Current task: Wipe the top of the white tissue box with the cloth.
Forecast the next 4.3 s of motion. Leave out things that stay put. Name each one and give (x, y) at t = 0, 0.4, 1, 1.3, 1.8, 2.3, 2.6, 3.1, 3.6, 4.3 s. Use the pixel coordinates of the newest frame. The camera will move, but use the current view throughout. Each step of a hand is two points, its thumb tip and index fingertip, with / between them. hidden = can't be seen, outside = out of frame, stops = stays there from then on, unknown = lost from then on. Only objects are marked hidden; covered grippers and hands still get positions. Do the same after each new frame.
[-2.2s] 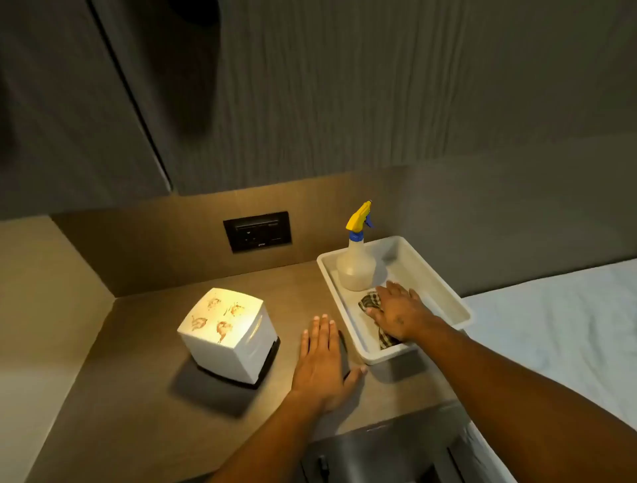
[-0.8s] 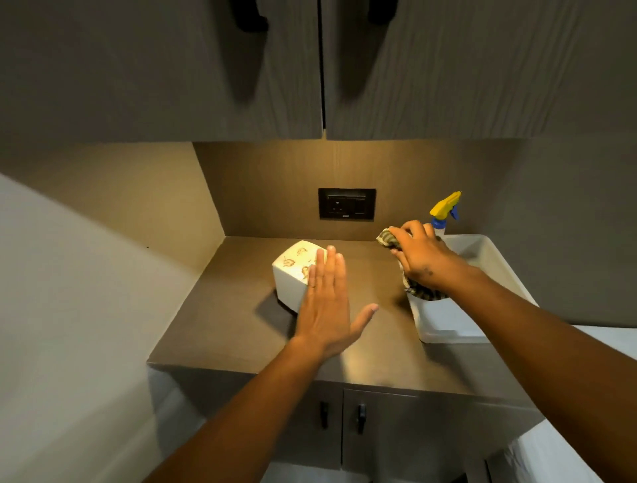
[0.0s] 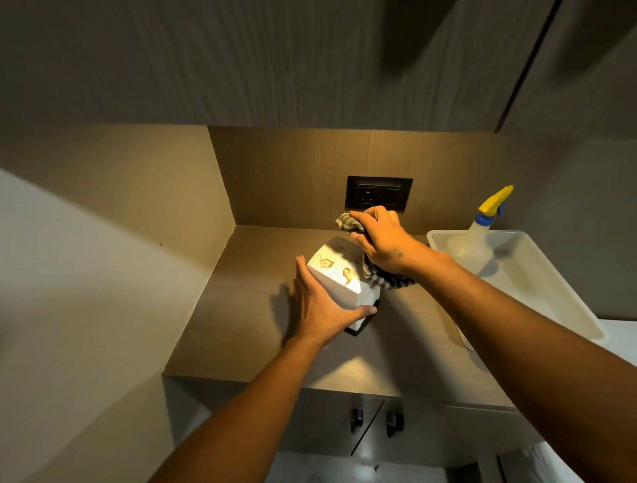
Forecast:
checkered cloth: (373, 259) (360, 262) (355, 264) (352, 268) (362, 266) (369, 264) (362, 268) (345, 263) (349, 267) (361, 264)
left hand: (378, 307)/(300, 254) (357, 306)/(315, 248) (364, 305)/(319, 247) (361, 304)/(323, 251) (364, 307)/(326, 251) (363, 306)/(325, 251) (364, 307)/(326, 250) (365, 306)/(331, 251) (364, 305)/(327, 254) (363, 308)/(325, 254)
right hand: (352, 232)/(351, 210) (342, 236)/(342, 218) (341, 242)/(344, 226) (339, 249)/(340, 236) (352, 251)/(351, 238) (360, 242)/(362, 244) (357, 260)/(354, 251) (346, 262)/(340, 251) (353, 275)/(342, 262) (364, 271)/(355, 251)

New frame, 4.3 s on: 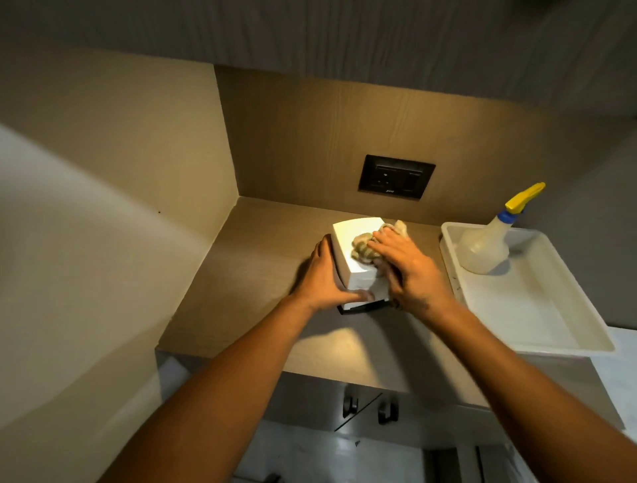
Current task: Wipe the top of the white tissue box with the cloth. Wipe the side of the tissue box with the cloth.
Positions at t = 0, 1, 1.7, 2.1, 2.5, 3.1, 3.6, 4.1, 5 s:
checkered cloth: (376, 253) (370, 250) (390, 253) (428, 283) (421, 297) (382, 283) (363, 284) (360, 283) (360, 291)
white tissue box: (360, 265) (362, 270) (363, 266) (369, 267) (371, 278) (359, 271) (357, 270) stops
left hand: (372, 298)/(335, 238) (376, 297)/(340, 238) (377, 299)/(336, 235) (377, 287)/(331, 215) (391, 231)/(367, 210) (376, 238)/(368, 212) (379, 238)/(367, 211) (374, 237)/(366, 211) (372, 234)/(365, 210)
right hand: (378, 261)/(370, 238) (346, 236)/(334, 223) (387, 223)/(382, 217) (449, 263)/(438, 258) (449, 283)/(426, 281) (413, 268)/(398, 261) (388, 263)/(382, 253) (386, 261)/(379, 253) (385, 269)/(377, 263)

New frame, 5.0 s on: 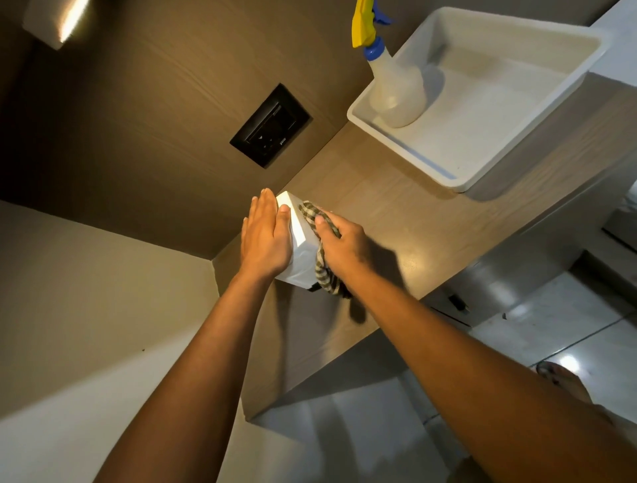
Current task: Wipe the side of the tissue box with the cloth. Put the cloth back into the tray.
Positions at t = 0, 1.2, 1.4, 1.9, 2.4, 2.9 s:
checkered cloth: (322, 252) (325, 251) (316, 224) (321, 227) (346, 212) (484, 82)
left hand: (280, 205)/(264, 189) (280, 205)/(266, 188) (280, 205)/(265, 188) (280, 205)/(265, 188) (285, 201)/(265, 187) (412, 183)/(370, 161)
right hand: (319, 218)/(315, 216) (317, 219)/(312, 211) (305, 193)/(301, 186) (310, 195)/(308, 191) (343, 180)/(335, 181) (456, 37)/(454, 48)

